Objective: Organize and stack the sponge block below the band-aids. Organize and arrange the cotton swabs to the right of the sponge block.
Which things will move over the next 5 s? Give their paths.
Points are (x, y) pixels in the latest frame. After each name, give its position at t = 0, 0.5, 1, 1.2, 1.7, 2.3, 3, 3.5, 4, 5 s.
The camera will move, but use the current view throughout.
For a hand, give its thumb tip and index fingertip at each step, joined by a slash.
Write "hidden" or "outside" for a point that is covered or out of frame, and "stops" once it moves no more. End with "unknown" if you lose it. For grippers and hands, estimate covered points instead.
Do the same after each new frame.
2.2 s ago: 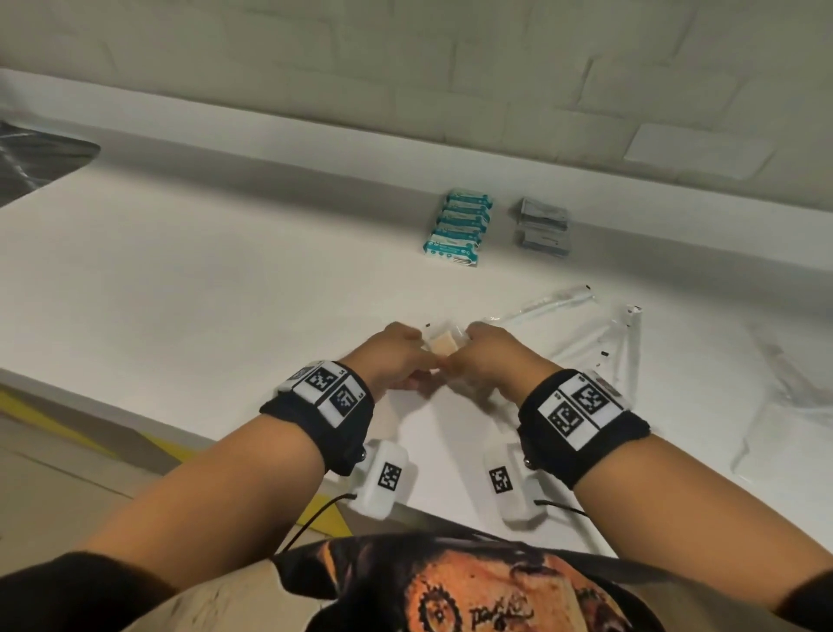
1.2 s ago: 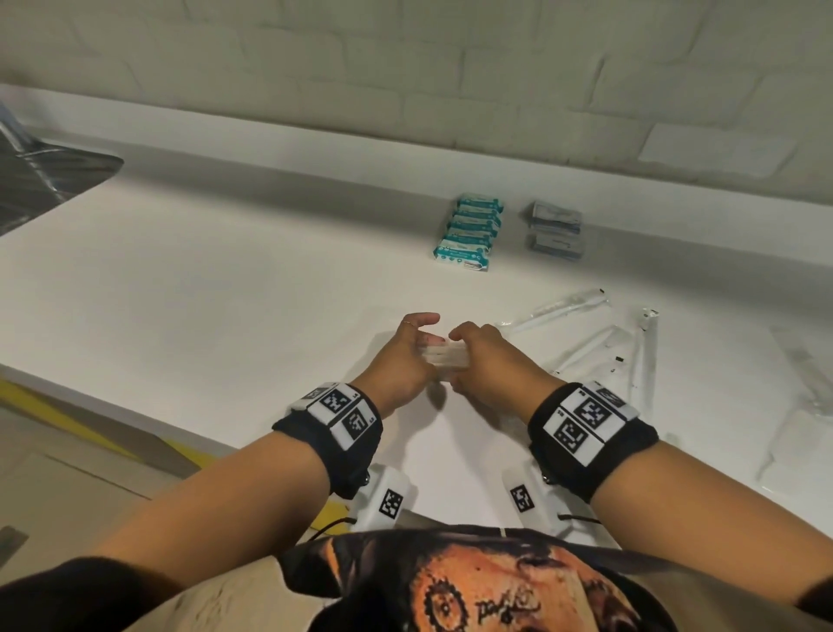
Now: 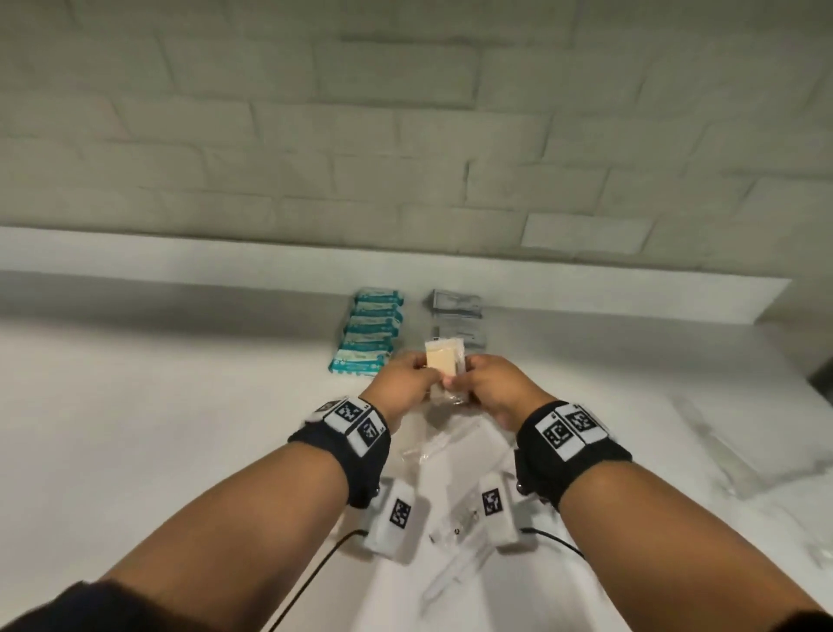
wrapped beige sponge block: (445, 361) (454, 377) stops
long clear cotton swab packet: (442, 440) (442, 440) (442, 440) (442, 440) (479, 438) (493, 498) (653, 430) (633, 377) (581, 336) (553, 343)
long clear cotton swab packet: (456, 524) (456, 524) (456, 524) (456, 524) (456, 524) (517, 504) (692, 477) (681, 395) (623, 358) (571, 347)
long clear cotton swab packet: (456, 573) (456, 573) (456, 573) (456, 573) (456, 573) outside outside outside (672, 362) (632, 389)
long clear cotton swab packet: (555, 537) (555, 537) (555, 537) (555, 537) (555, 537) (595, 483) (828, 498) (821, 443) (672, 362) (688, 362)
long clear cotton swab packet: hidden hidden hidden hidden hidden hidden hidden hidden (673, 360) (709, 374)
left hand: (442, 378)/(450, 363) (454, 380)/(451, 382) (456, 375)/(446, 376) (441, 369)/(434, 389) (425, 471)/(426, 454) (473, 542)/(449, 509) (601, 478)/(582, 456) (633, 441)/(605, 438) (605, 382)/(571, 394) (559, 403)/(535, 370)
right hand: (444, 387)/(437, 373) (461, 380)/(463, 383) (461, 382)/(466, 388) (488, 372)/(489, 368) (572, 373)/(559, 367) (583, 557)/(551, 544) outside/(798, 448) (762, 448)/(768, 443) (648, 403)/(658, 374) (604, 358)/(595, 344)

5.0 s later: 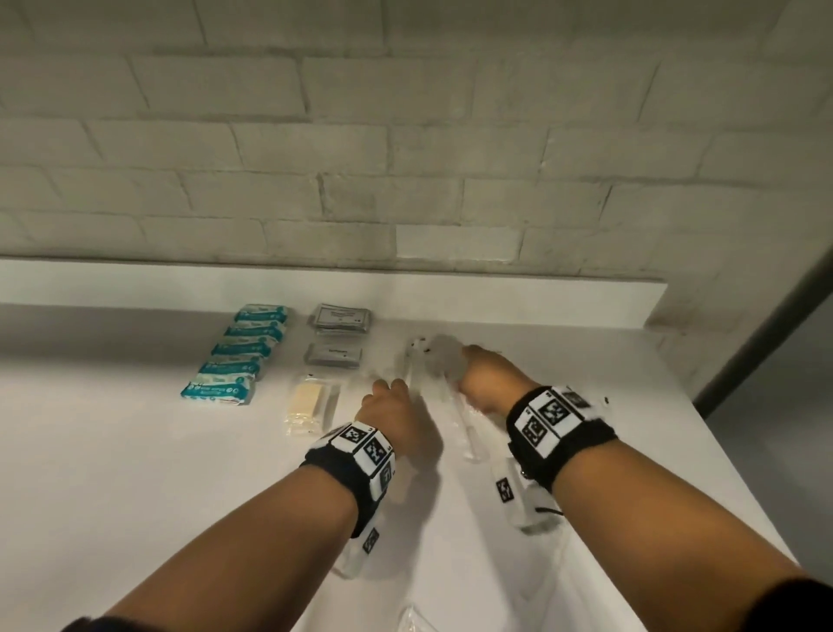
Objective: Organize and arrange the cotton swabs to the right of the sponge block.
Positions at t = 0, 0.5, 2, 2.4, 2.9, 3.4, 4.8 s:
long clear cotton swab packet: (410, 361) (411, 365) (407, 335) stops
long clear cotton swab packet: (422, 365) (423, 367) (423, 337) stops
long clear cotton swab packet: (462, 410) (450, 384) (485, 319) (450, 360) (451, 348) (443, 339) (443, 339)
long clear cotton swab packet: (502, 384) (501, 384) (501, 384) (501, 384) (501, 384) (501, 384) (462, 342)
left hand: (414, 424)/(399, 388) (393, 418)/(409, 381) (428, 396)/(431, 363) (430, 395)/(432, 364) (428, 401)/(432, 363) (444, 392)/(449, 367) (449, 396)/(456, 358)
right hand: (458, 375)/(458, 360) (472, 435)/(455, 414) (511, 328)/(503, 332) (478, 380)/(447, 366) (468, 391)/(457, 365) (525, 354)/(527, 359) (470, 380)/(470, 374)

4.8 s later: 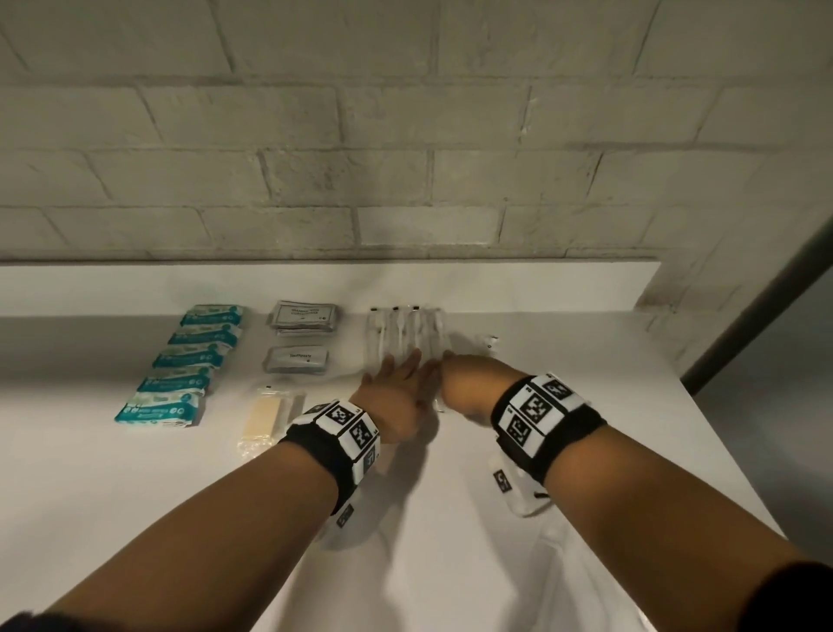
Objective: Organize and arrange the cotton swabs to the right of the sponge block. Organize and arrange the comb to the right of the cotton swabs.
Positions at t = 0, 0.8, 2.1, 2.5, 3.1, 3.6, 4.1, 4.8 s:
long clear cotton swab packet: (374, 343) (374, 343) (376, 328) (371, 327) (378, 325) (380, 360) stops
long clear cotton swab packet: (393, 339) (393, 339) (394, 328) (392, 327) (394, 330) (399, 360) stops
long clear cotton swab packet: (415, 336) (415, 336) (410, 346) (409, 347) (411, 351) (418, 360) stops
long clear cotton swab packet: (492, 347) (487, 366) (455, 361) (455, 360) (459, 362) (459, 354) stops
white comb in clear wrapper: hidden hidden hidden hidden hidden outside outside (547, 557)
white comb in clear wrapper: (537, 576) (537, 576) (537, 576) (537, 576) (537, 576) (537, 576) (537, 576) (537, 540)
white comb in clear wrapper: hidden hidden hidden hidden hidden hidden (654, 542) (634, 507)
left hand: (427, 402)/(433, 358) (434, 400)/(443, 372) (429, 381)/(402, 330) (425, 374)/(399, 328) (421, 366)/(394, 325) outside/(454, 570) outside outside/(499, 580)
right hand: (449, 382)/(450, 374) (507, 350)/(502, 342) (473, 381)/(463, 341) (462, 384)/(451, 348) (487, 379)/(485, 338) (589, 462)/(569, 430) outside (618, 564)/(654, 532)

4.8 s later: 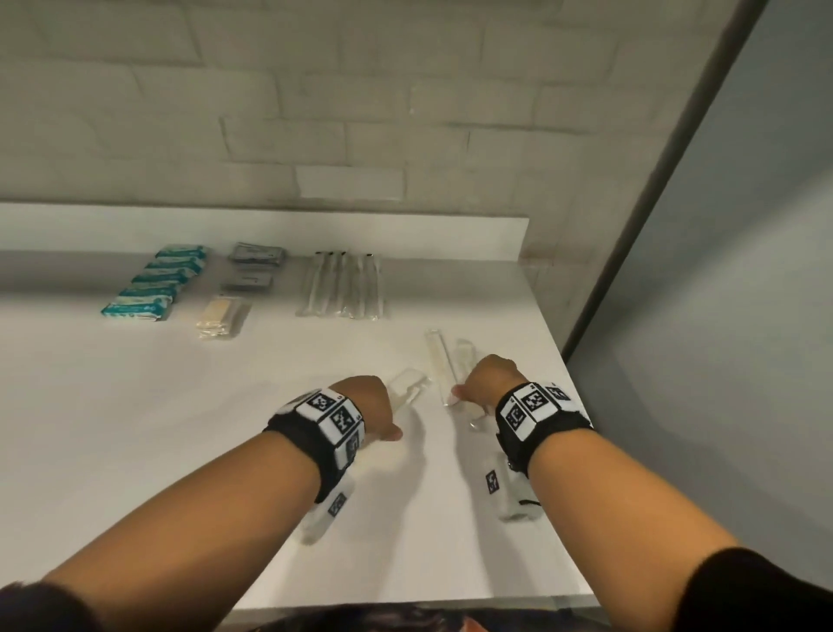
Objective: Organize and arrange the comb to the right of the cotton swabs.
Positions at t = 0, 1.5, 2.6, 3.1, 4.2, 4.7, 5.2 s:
white comb in clear wrapper: (404, 386) (413, 344) (436, 289) (427, 276) (427, 271) hidden hidden
white comb in clear wrapper: (407, 390) (419, 346) (466, 301) (454, 298) (451, 263) stops
white comb in clear wrapper: (441, 365) hidden hidden hidden (454, 316) (487, 297) (477, 294)
left hand: (403, 433)/(373, 405) (396, 373)/(387, 353) (434, 300)/(421, 313) (433, 313)/(431, 302) (427, 304)/(427, 299) (435, 291)/(443, 280) (446, 301)/(438, 309)
right hand: (451, 391)/(485, 380) (430, 362)/(431, 299) (468, 299)/(473, 278) (472, 306)/(456, 291) (446, 350)/(451, 316) (486, 285)/(478, 265) (479, 305)/(474, 286)

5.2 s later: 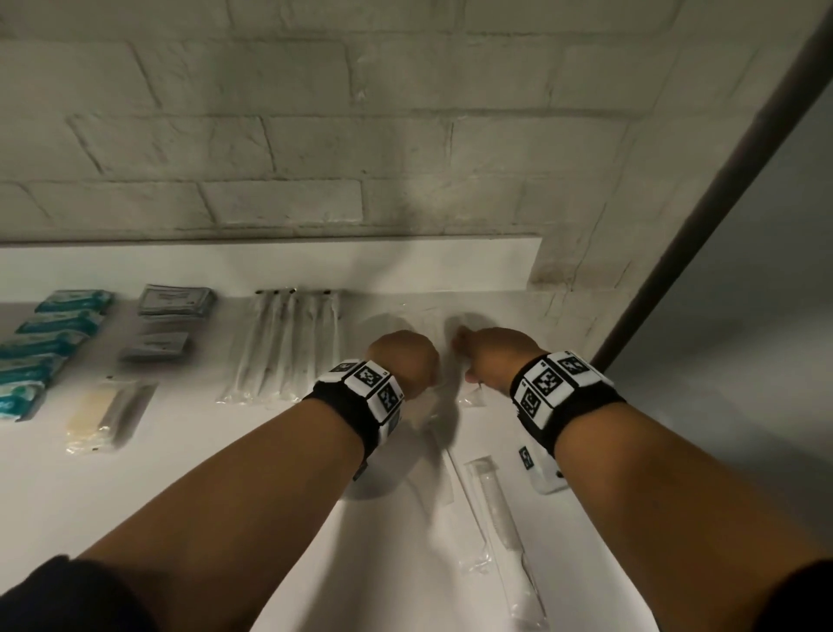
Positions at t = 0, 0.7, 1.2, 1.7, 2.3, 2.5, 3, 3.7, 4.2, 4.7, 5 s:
white comb in clear wrapper: (467, 371) (462, 335) (462, 335) (462, 335) (462, 335) (462, 335) (462, 335) (462, 335) hidden hidden hidden
white comb in clear wrapper: (458, 506) (466, 511) (487, 402) (488, 363) (499, 357) (500, 343) stops
white comb in clear wrapper: (505, 541) (505, 541) (505, 541) (505, 541) (505, 541) (505, 541) (517, 519) (561, 383) (545, 364) stops
left hand: (426, 366)/(416, 376) (420, 371)/(416, 374) (436, 372)/(436, 346) (452, 360)/(452, 340) (467, 377)/(455, 362) (469, 375)/(457, 362) (466, 376)/(451, 365) (471, 377)/(461, 352) (504, 375)/(489, 357) (507, 378)/(496, 351) (508, 378)/(497, 349)
right hand: (472, 372)/(466, 338) (426, 470)/(448, 431) (473, 394)/(489, 395) (501, 384)/(490, 345) (505, 352)/(493, 320) (486, 431)/(505, 399) (482, 451)/(483, 400) (545, 357)/(533, 346) (530, 346)/(527, 344) (535, 368)/(522, 332) (535, 367)/(522, 331)

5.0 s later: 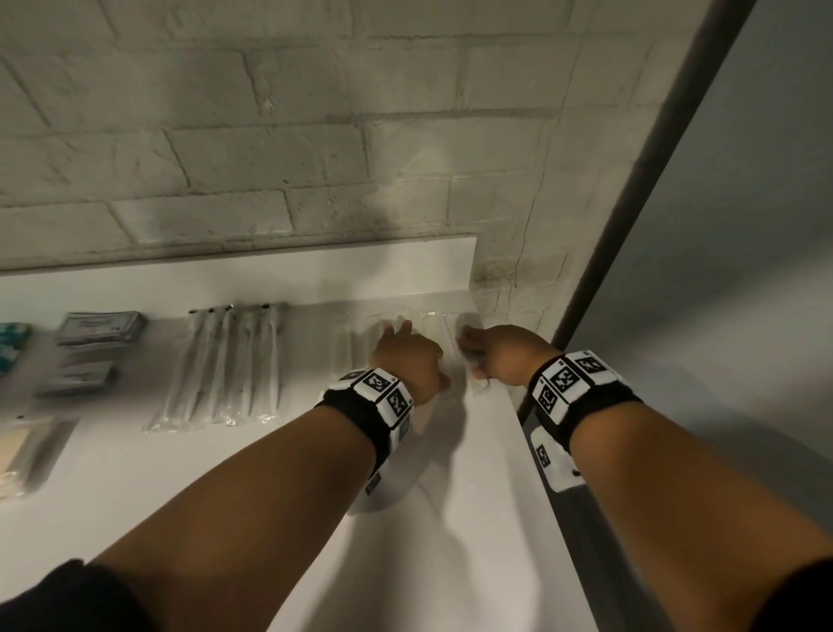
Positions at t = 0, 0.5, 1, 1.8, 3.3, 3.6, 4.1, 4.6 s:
white comb in clear wrapper: (345, 349) (342, 346) (338, 342) (327, 340) hidden (324, 352) stops
white comb in clear wrapper: hidden hidden hidden (368, 334) (344, 333) (350, 335) (368, 340) (368, 340)
white comb in clear wrapper: (439, 336) (440, 359) (431, 348) (418, 338) (401, 348) (402, 342) (428, 340) (428, 340)
white comb in clear wrapper: (474, 361) (473, 363) (458, 351) (432, 331) (432, 331) (432, 331) (453, 336) (463, 346)
left hand: (450, 379)/(440, 350) (403, 361)/(401, 346) (419, 380)/(408, 355) (375, 380)/(374, 354) (360, 384)/(367, 344) (368, 387)/(376, 357) (409, 388)/(423, 365) (441, 387)/(448, 366)
right hand: (476, 366)/(463, 331) (461, 354)/(447, 336) (452, 363)/(448, 369) (428, 381)/(410, 376) (420, 375)/(406, 357) (427, 384)/(415, 375) (453, 376)/(446, 368) (486, 373)/(472, 360)

